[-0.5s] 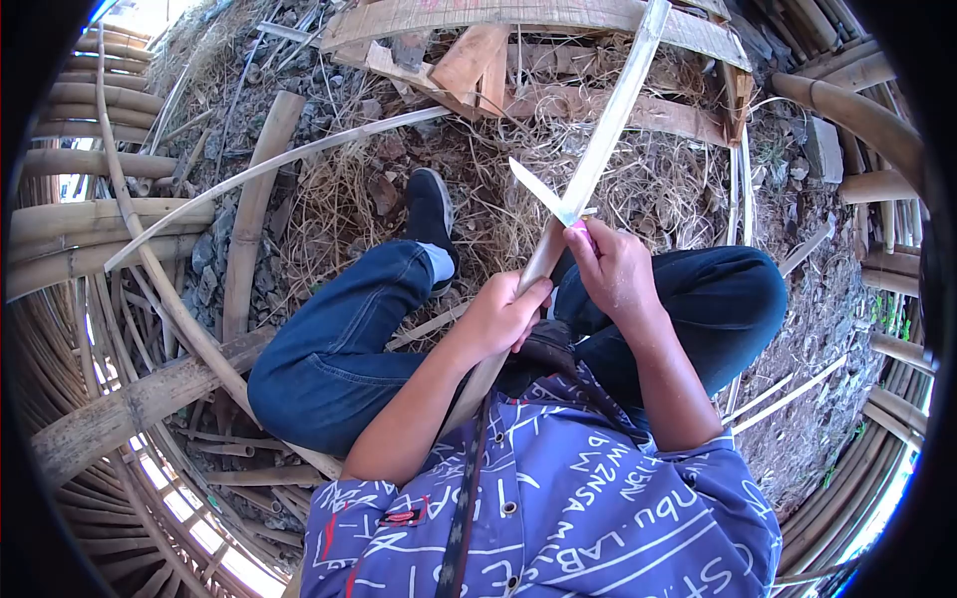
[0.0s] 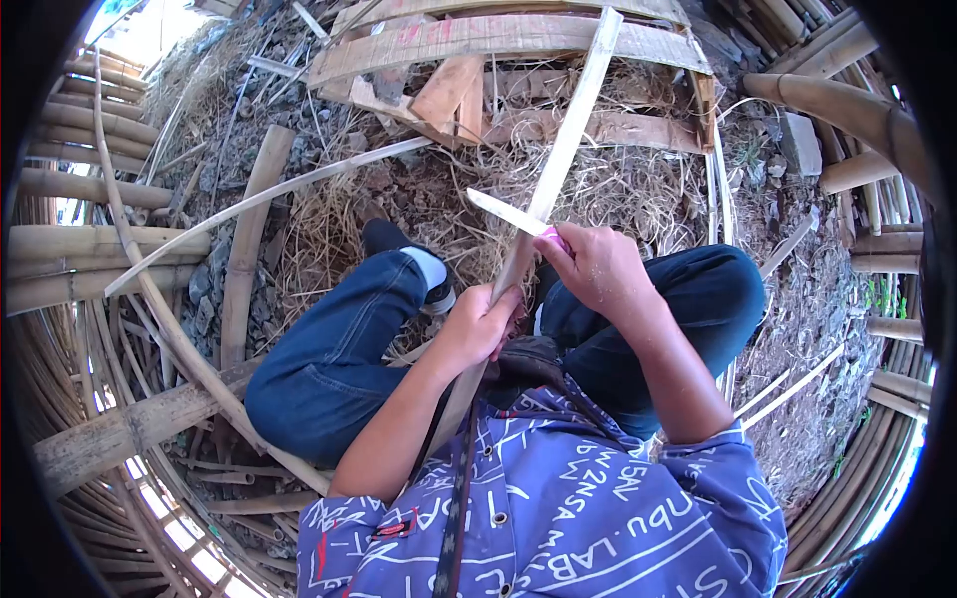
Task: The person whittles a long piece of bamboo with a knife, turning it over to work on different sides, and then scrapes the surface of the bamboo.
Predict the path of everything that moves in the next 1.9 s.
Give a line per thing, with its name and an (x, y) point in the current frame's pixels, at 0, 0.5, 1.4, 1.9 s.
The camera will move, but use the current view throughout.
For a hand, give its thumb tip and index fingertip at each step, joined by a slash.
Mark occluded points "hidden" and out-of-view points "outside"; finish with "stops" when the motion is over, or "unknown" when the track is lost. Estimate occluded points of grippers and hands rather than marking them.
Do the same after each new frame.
long pale bamboo strip: (520, 257) (474, 254) (454, 204) (452, 209)
knife with a pink handle: (526, 223) (498, 174) (528, 73) (495, 103)
left hand: (520, 285)/(516, 311) (491, 250)/(488, 281) (465, 201)/(461, 235) (463, 206)/(463, 239)
right hand: (543, 235)/(564, 246) (513, 180)/(547, 180) (535, 81)/(558, 98) (509, 112)/(530, 124)

